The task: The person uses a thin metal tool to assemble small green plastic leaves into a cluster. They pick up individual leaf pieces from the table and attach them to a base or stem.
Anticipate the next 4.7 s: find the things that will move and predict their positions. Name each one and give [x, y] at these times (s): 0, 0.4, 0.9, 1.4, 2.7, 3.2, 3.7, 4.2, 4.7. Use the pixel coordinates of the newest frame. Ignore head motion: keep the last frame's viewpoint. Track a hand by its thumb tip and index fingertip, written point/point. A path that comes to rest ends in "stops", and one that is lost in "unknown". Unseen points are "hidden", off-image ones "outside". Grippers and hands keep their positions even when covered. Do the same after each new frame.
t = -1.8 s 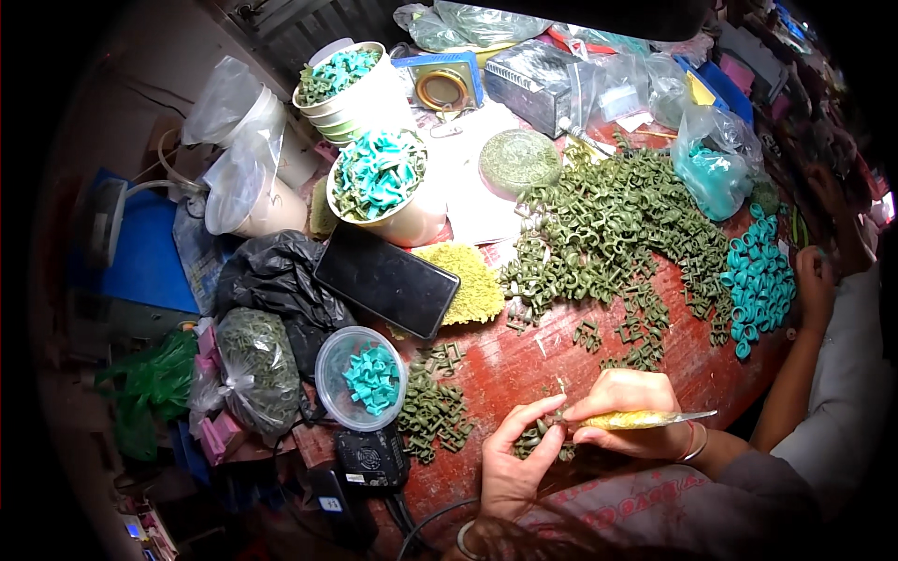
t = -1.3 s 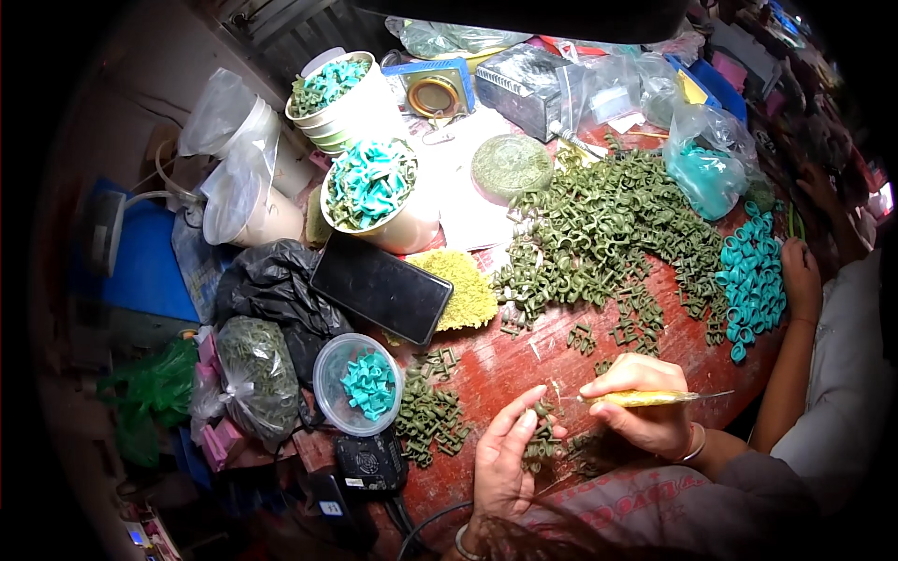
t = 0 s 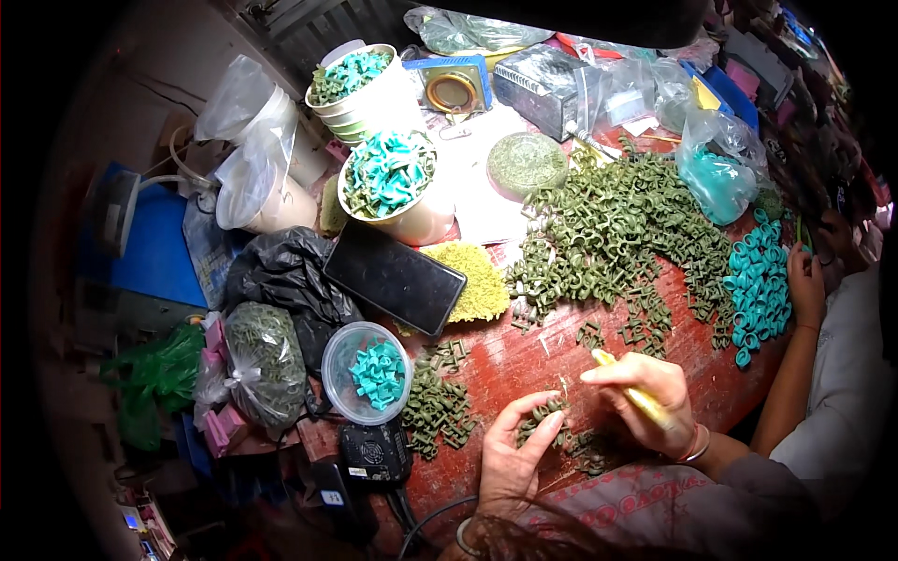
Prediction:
yellow-handled metal craft tool: [637, 394] [613, 405] [601, 417] [601, 414] [617, 404] [636, 402] [638, 406] [631, 404] [604, 405]
bunch of small olive-green plastic pieces: [539, 422] [551, 429] [549, 426] [549, 427] [535, 417] [532, 425] [539, 420] [528, 428] [518, 429]
left hand: [553, 419]/[543, 391] [535, 409]/[555, 400] [530, 407]/[548, 396] [537, 408]/[550, 396] [545, 415]/[538, 393] [558, 422]/[541, 396] [543, 419]/[541, 395] [495, 406]/[531, 383] [485, 409]/[521, 384]
right hand: [603, 393]/[590, 380] [584, 406]/[574, 391] [571, 439]/[567, 416] [571, 434]/[567, 409] [579, 409]/[578, 401] [586, 420]/[586, 402] [589, 410]/[586, 391] [594, 395]/[583, 381] [587, 421]/[589, 389]

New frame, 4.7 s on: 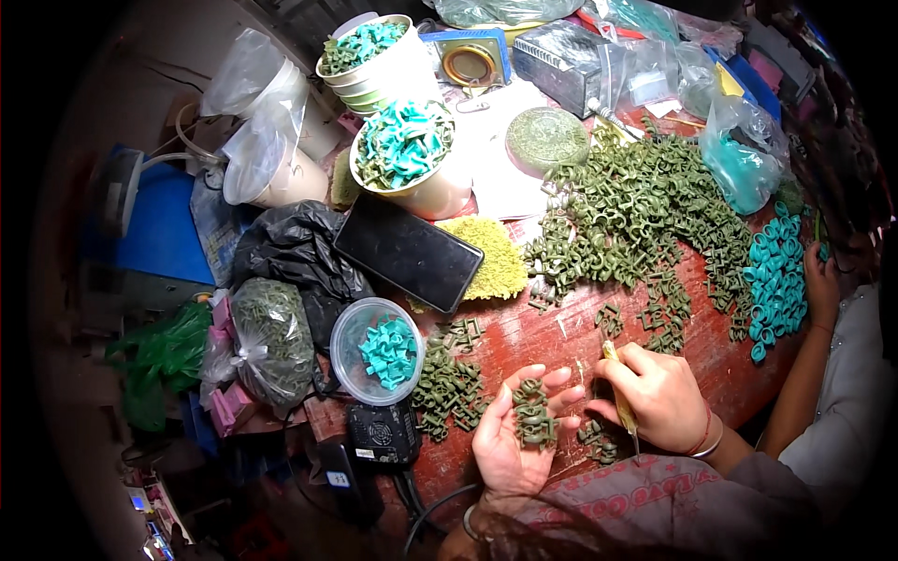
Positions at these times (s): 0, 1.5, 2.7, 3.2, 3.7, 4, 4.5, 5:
yellow-handled metal craft tool: [620, 393] [674, 363] [665, 398] [644, 423] [640, 427] [644, 428] [652, 421] [654, 368]
left hand: [498, 392]/[536, 367] [441, 425]/[462, 345] [569, 404]/[560, 378] [565, 403]/[558, 374] [565, 404]/[558, 376] [566, 405]/[560, 380] [570, 410]/[564, 385] [572, 413]/[571, 383]
right hand: [602, 408]/[606, 375] [642, 343]/[643, 329] [624, 406]/[609, 368] [589, 416]/[589, 401] [587, 417]/[585, 402] [596, 420]/[584, 404] [592, 421]/[587, 404] [605, 389]/[607, 376]

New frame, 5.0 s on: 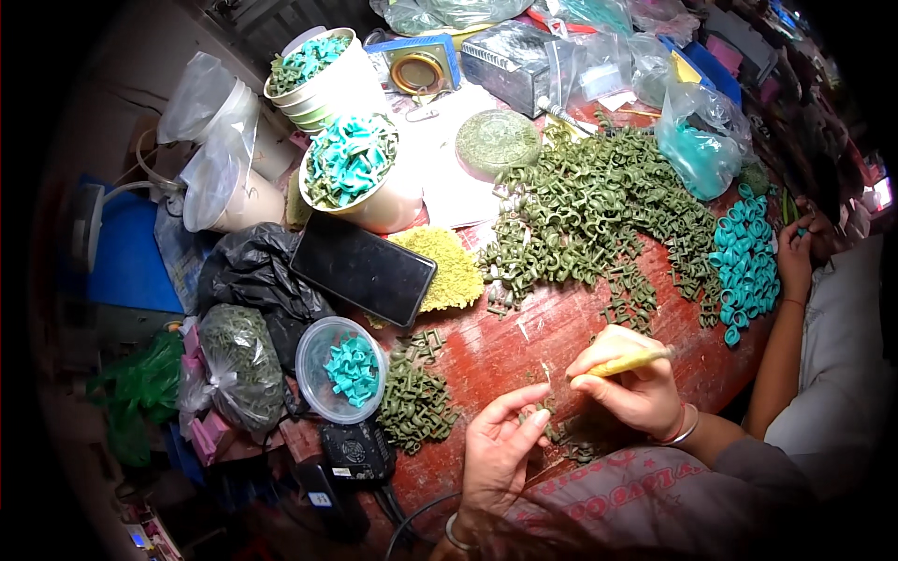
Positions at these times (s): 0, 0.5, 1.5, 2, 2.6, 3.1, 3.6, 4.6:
yellow-handled metal craft tool: [622, 365] [625, 400] [629, 379] [632, 395] [629, 423] [631, 398] [620, 357] [619, 413]
right hand: [573, 389]/[573, 377] [567, 410]/[566, 400] [571, 404]/[574, 394] [568, 408]/[569, 401] [562, 428]/[558, 411] [566, 412]/[565, 399] [577, 383]/[570, 377] [560, 425]/[554, 407]

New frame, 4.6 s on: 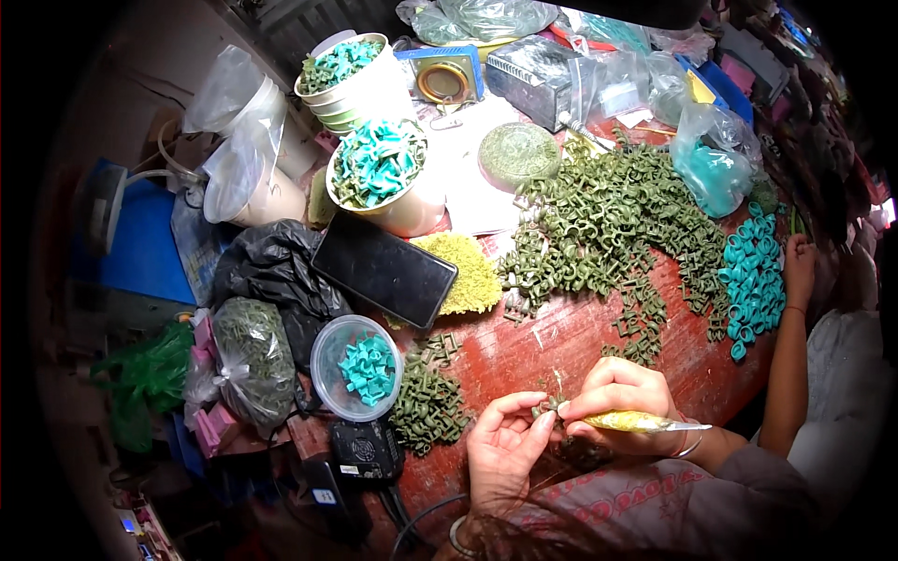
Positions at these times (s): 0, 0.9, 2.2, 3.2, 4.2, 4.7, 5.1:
yellow-handled metal craft tool: [629, 421] [651, 394] [637, 362] [621, 354] [609, 390] [624, 394] [629, 417]
bunch of small olive-green plastic pieces: [546, 411] [548, 412] [544, 411] [538, 398] [562, 395] [523, 422] [529, 415]
right hand: [571, 431]/[567, 413] [586, 399]/[586, 384] [595, 379]/[586, 372] [600, 344]/[604, 318] [576, 392]/[572, 358] [579, 395]/[576, 356] [576, 415]/[576, 397]

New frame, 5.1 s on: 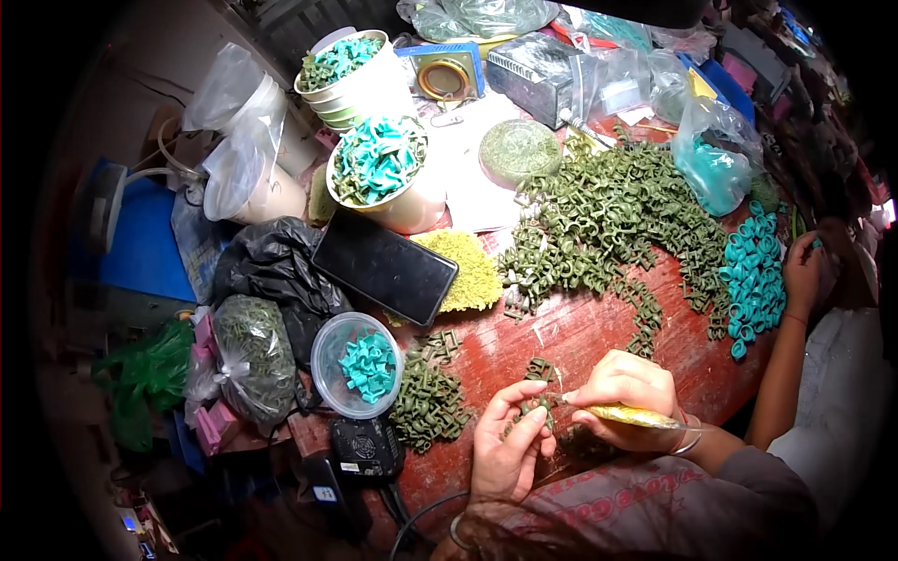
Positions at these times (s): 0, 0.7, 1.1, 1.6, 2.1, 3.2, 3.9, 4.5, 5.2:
yellow-handled metal craft tool: [629, 415] [621, 432] [619, 433] [632, 423] [628, 429] [637, 424] [625, 434] [628, 436] [628, 407]
left hand: [537, 410]/[536, 386] [540, 410]/[539, 382] [536, 409]/[536, 385] [535, 410]/[539, 387] [535, 411]/[541, 388] [540, 410]/[544, 389] [545, 412]/[547, 391] stops

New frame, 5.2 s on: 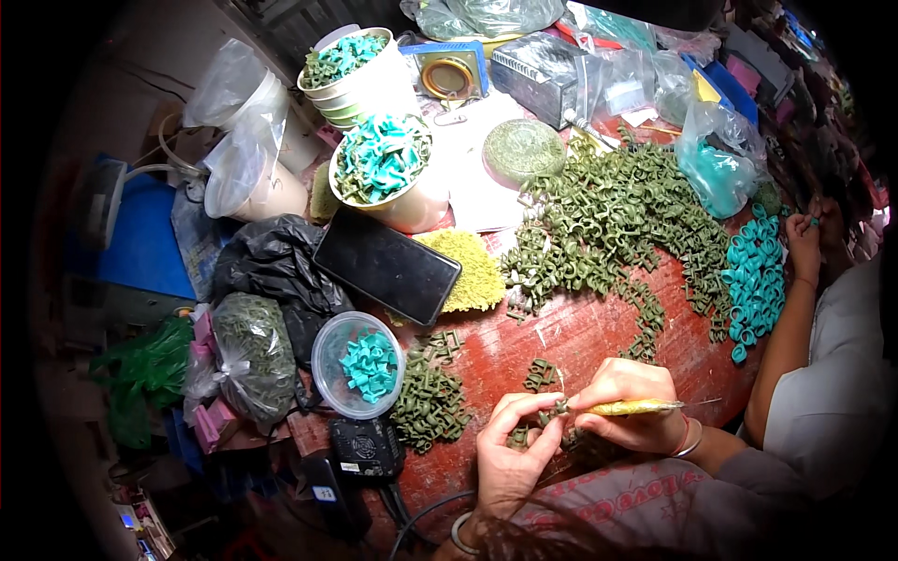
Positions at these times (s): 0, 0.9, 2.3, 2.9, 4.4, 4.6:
yellow-handled metal craft tool: [630, 408] [579, 397] [601, 392] [630, 409] [635, 396] [627, 380]
left hand: [554, 418]/[553, 397] [488, 397]/[532, 387] [554, 416]/[541, 381] [542, 411]/[535, 388] [548, 415]/[543, 389] [554, 416]/[549, 389]
right hand: [577, 419]/[577, 402] [565, 399]/[548, 377] [569, 415]/[562, 373] [578, 414]/[572, 389] [583, 400]/[581, 387] [584, 394]/[583, 383]

